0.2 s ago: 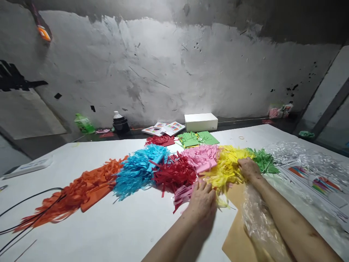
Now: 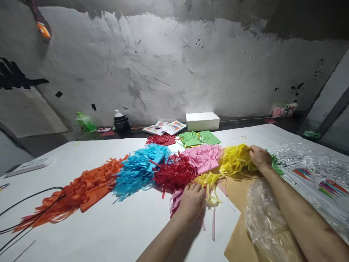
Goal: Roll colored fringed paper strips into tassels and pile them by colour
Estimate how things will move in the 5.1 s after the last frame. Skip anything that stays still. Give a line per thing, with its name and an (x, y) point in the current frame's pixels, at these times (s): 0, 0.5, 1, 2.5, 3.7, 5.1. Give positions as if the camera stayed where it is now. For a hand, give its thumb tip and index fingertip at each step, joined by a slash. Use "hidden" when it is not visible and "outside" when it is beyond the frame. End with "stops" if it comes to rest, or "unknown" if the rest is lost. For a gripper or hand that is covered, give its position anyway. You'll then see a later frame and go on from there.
yellow fringed paper strip: hidden hidden (242, 148) outside outside outside
stack of yellow fringed paper: (238, 159) (238, 153) (239, 159) (240, 168) stops
left hand: (204, 195)/(206, 193) (206, 195)/(211, 186) (203, 198)/(207, 194) outside outside outside
right hand: (250, 151)/(249, 152) (249, 144)/(247, 144) (251, 135)/(249, 137) outside outside outside

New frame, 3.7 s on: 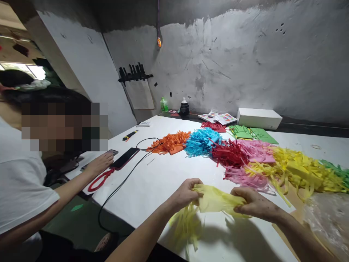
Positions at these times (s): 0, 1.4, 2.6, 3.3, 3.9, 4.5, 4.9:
yellow fringed paper strip: (215, 200) (211, 206) (206, 200) (209, 202) (216, 182) (210, 208) (209, 207)
left hand: (205, 197)/(203, 194) (202, 203)/(202, 208) (197, 205)/(197, 209) (204, 203)/(203, 209) (200, 188)/(206, 188) (199, 208)/(198, 217) (197, 205)/(198, 212)
right hand: (236, 209)/(236, 205) (220, 195)/(218, 202) (216, 202)/(209, 198) (211, 203)/(208, 198) (231, 184)/(225, 188) (224, 207)/(223, 213) (223, 202)/(224, 206)

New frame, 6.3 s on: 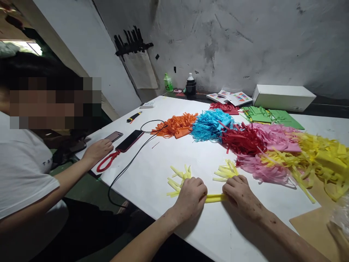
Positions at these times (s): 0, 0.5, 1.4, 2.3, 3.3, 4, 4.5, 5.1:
yellow fringed paper strip: (214, 198) (217, 199) (217, 200) (217, 200) (214, 203) (221, 199) (226, 212) (238, 222)
left hand: (203, 193)/(205, 197) (200, 202)/(204, 209) (203, 199)/(205, 207) (207, 199)/(209, 203) (207, 210)/(209, 213) (213, 202)/(216, 204) (217, 209)/(218, 212) (250, 195)/(245, 187)
right hand: (229, 190)/(228, 197) (236, 198)/(231, 206) (233, 195)/(231, 205) (230, 195)/(228, 201) (228, 200)/(226, 205) (233, 198)/(231, 205) (232, 219)/(233, 220) (252, 187)/(250, 187)

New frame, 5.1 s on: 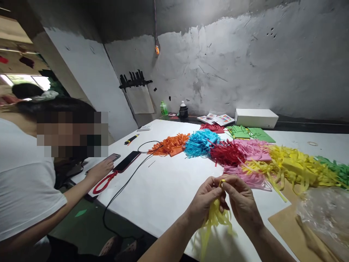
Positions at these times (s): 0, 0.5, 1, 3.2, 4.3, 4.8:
yellow fringed paper strip: (217, 211) (239, 214) (241, 220) (250, 219) (243, 217) (241, 216)
left hand: (224, 188)/(223, 186) (230, 205)/(226, 199) (242, 198)/(234, 201) (266, 172)/(260, 175) (239, 191)/(237, 197) (240, 191)/(236, 196)
right hand: (225, 183)/(225, 184) (235, 187)/(235, 189) (239, 201)/(240, 207) (247, 198)/(243, 204) (241, 197)/(240, 207) (243, 197)/(241, 205)

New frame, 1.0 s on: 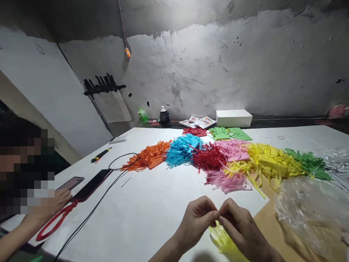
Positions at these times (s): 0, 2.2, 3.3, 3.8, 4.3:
yellow fringed paper strip: (224, 239) (234, 232) (227, 232) (224, 231) (227, 231)
left hand: (222, 213)/(216, 216) (243, 179)/(239, 181) (221, 203)/(219, 208) stops
right hand: (221, 215)/(222, 221) (230, 208)/(227, 215) (224, 208)/(223, 220) (225, 208)/(224, 217) (225, 208)/(225, 214)

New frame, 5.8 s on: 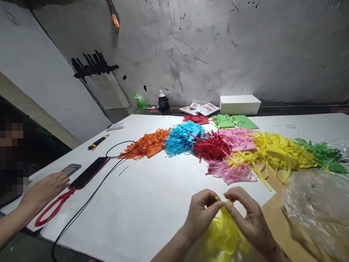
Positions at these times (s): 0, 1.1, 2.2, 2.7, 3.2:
yellow fringed paper strip: (224, 231) (227, 239) (227, 233) stops
left hand: (223, 204)/(221, 207) (231, 208)/(228, 214) (223, 206)/(223, 210) (231, 209)/(228, 211) (235, 215)/(227, 218)
right hand: (226, 204)/(224, 204) (231, 203)/(231, 211) (233, 206)/(234, 213) (230, 204)/(232, 210) (232, 210)/(235, 213)

